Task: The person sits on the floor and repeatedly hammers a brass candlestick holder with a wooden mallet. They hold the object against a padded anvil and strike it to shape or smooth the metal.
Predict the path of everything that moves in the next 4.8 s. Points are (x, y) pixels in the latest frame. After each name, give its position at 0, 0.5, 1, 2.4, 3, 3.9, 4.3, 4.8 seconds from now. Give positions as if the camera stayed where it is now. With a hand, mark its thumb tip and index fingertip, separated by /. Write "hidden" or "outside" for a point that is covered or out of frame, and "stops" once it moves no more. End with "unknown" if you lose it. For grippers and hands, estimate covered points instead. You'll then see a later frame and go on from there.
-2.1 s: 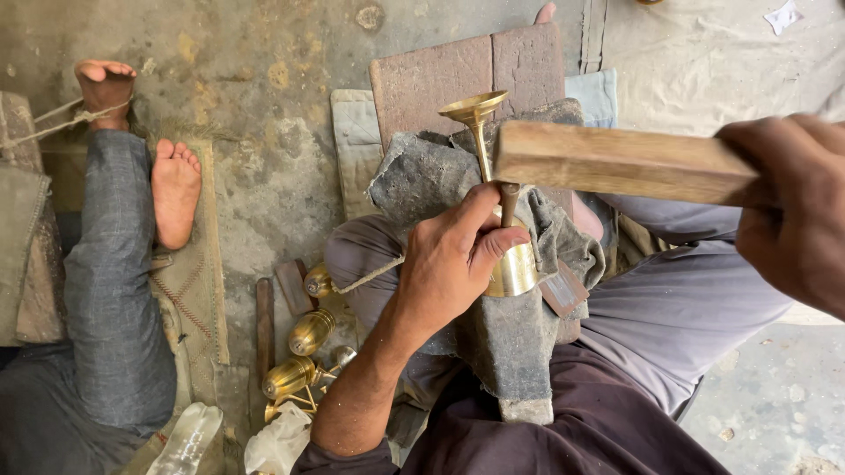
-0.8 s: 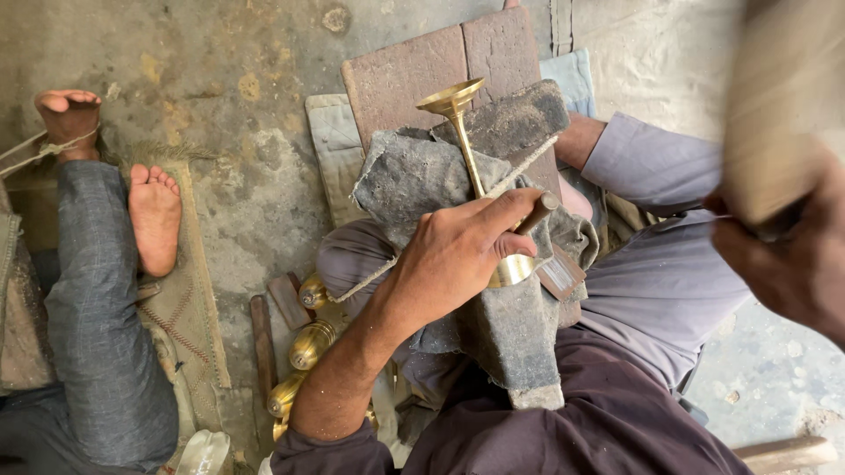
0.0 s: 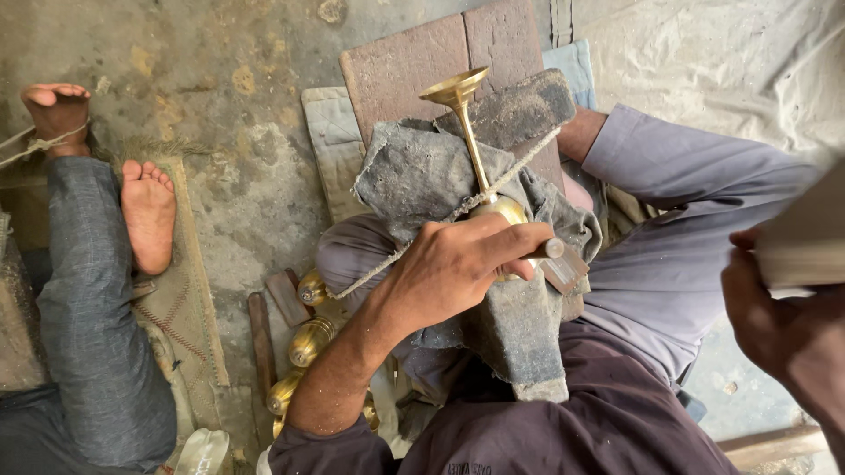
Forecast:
wooden block mallet: (805, 237) (787, 187) (729, 125) (628, 188) (720, 237) (771, 129) (744, 132) (785, 124)
small engraving chisel: (540, 249) (445, 229) (512, 236) (513, 249) (515, 255) (565, 209) (572, 208) (573, 211)
left hand: (533, 270)/(548, 228) (478, 233)/(455, 215) (540, 245)/(518, 217) (541, 258)/(519, 249) (559, 270)/(527, 248) (581, 236)/(566, 185) (582, 236)/(572, 186) (573, 244)/(580, 192)
right hand: (747, 262)/(765, 228) (737, 254)/(783, 233) (754, 176)/(801, 127) (798, 191)/(775, 131) (837, 218)/(818, 158) (748, 208)/(800, 166) (726, 202)/(733, 157) (703, 222)/(710, 189)

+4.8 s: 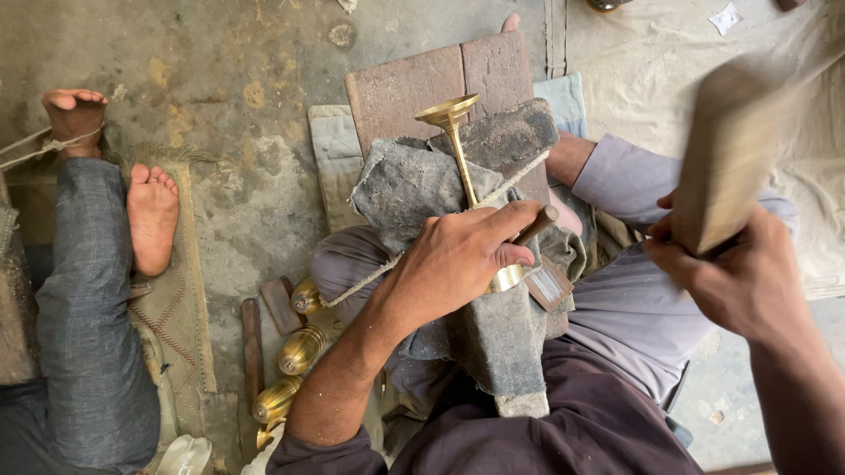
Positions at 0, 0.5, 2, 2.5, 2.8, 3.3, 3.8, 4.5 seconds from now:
wooden block mallet: (723, 158) (742, 224) (703, 192) (768, 194) (718, 207) (663, 188) (656, 218) (490, 227)
small engraving chisel: (533, 228) (539, 253) (528, 243) (571, 242) (564, 242) (509, 251) (506, 262) (429, 279)
left hand: (533, 259)/(539, 212) (520, 274)/(540, 240) (541, 268)/(525, 233) (556, 266)/(567, 230) (535, 250)/(571, 230) (513, 281)/(506, 242) (478, 268)/(509, 256) (449, 290)/(439, 271)
right hand: (655, 245)/(662, 215) (649, 258)/(662, 246) (744, 227)/(758, 186) (704, 261)/(730, 235) (684, 256)/(708, 226) (717, 239)/(704, 200) (683, 243)/(707, 218) (582, 231)/(554, 182)

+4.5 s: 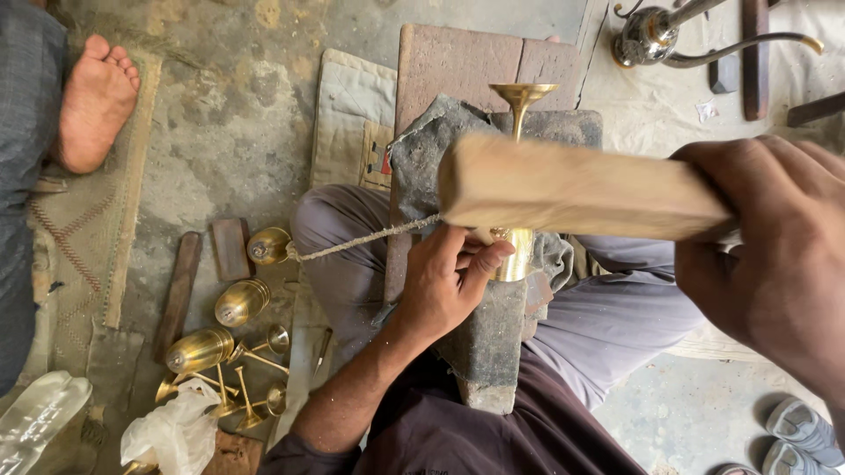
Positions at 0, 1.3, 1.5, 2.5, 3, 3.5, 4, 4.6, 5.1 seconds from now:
wooden block mallet: (594, 191) (728, 183) (702, 205) (709, 201) (711, 203) (743, 231) (713, 292) (737, 244) (728, 173)
small engraving chisel: (483, 236) (536, 228) (563, 231) (563, 218) (582, 225) (633, 219) (641, 241) (625, 225) (579, 211)
left hand: (505, 251)/(492, 233) (557, 252)/(538, 233) (569, 256)/(560, 229) (583, 235)/(563, 216) (596, 240)/(587, 205) (609, 220)/(620, 211) (614, 245)/(632, 232) (588, 226)/(625, 210) (582, 240)/(576, 205)
right hand: (693, 214)/(693, 159) (748, 235)/(778, 183) (746, 241)/(768, 199) (749, 237)/(773, 215) (795, 210)/(818, 164) (684, 282)/(701, 259) (637, 314)/(661, 295) (638, 275)/(664, 258) (728, 228)/(738, 203)

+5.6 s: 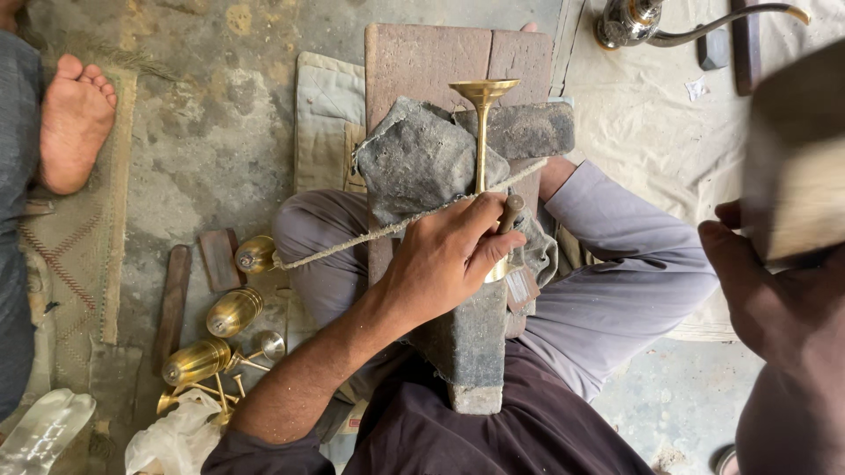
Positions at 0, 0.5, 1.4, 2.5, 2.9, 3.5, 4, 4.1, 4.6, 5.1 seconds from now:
wooden block mallet: (799, 158) (628, 197) (691, 179) (491, 144) (599, 106) (661, 244) (712, 263) (725, 238) (560, 188) (484, 151)
small engraving chisel: (510, 215) (511, 219) (426, 214) (417, 215) (453, 206) (493, 225) (502, 236) (501, 245) (444, 225) (405, 224)
left hand: (523, 242)/(501, 216) (522, 244)/(503, 223) (448, 225)/(430, 205) (434, 226)/(424, 222) (471, 229)/(460, 195) (492, 250)/(490, 214) (482, 249)/(506, 222) (474, 248)/(507, 232) (456, 236)/(460, 211) (426, 232)/(414, 225)
right hand: (707, 217)/(741, 194) (719, 213)/(724, 174) (680, 216)/(721, 182) (586, 116)/(551, 81) (684, 177)/(671, 124) (714, 261)/(697, 225) (665, 256)/(704, 224) (662, 254)/(694, 225) (633, 201)/(635, 164) (533, 160)/(541, 123)

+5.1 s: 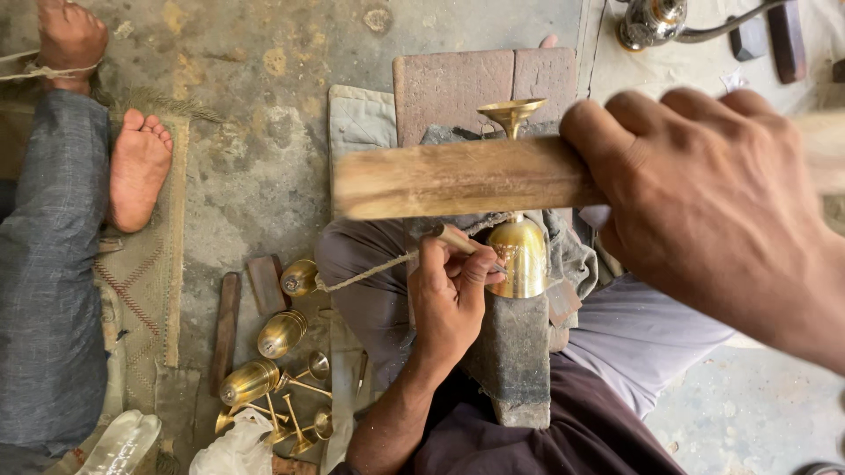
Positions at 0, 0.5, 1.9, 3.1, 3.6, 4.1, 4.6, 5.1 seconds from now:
wooden block mallet: (548, 172) (648, 173) (745, 184) (738, 178) (791, 162) (690, 204) (657, 194) (624, 164)
small engraving chisel: (465, 245) (521, 253) (531, 199) (587, 220) (578, 222) (560, 227) (540, 233) (501, 223)
left hand: (487, 252)/(473, 246) (528, 271)/(524, 241) (548, 222)/(533, 199) (575, 242)/(594, 211) (566, 251)/(586, 212) (552, 258)/(569, 219) (532, 243)/(550, 220) (513, 246)/(505, 215)
right hand: (601, 177)/(607, 140) (734, 200)/(720, 152) (777, 228)/(808, 190) (734, 220)/(742, 208) (721, 232)/(744, 221) (742, 226)/(745, 217) (725, 212)/(726, 187) (714, 184)/(696, 144)

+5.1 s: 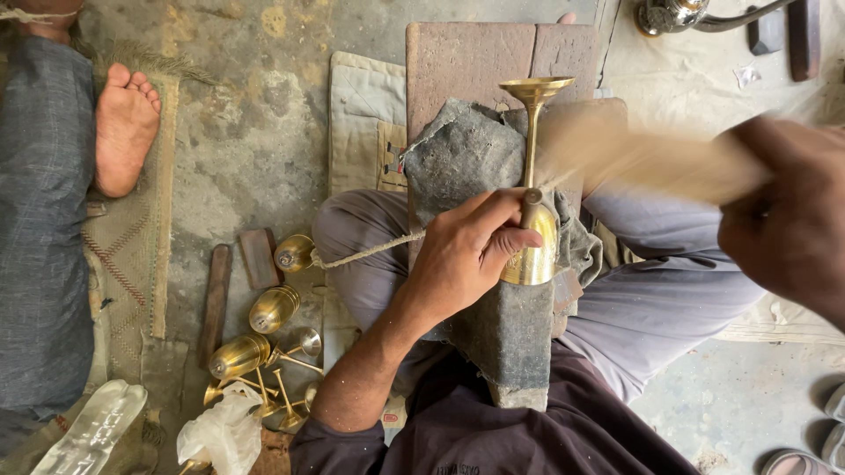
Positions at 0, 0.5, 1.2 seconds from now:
wooden block mallet: (654, 158) (714, 128) (665, 85)
small engraving chisel: (528, 211) (494, 196) (524, 202)
left hand: (538, 236)/(532, 203) (519, 208)/(499, 178) (550, 219)/(526, 192)
right hand: (744, 184)/(731, 142) (747, 184)/(772, 131) (769, 124)/(751, 92)

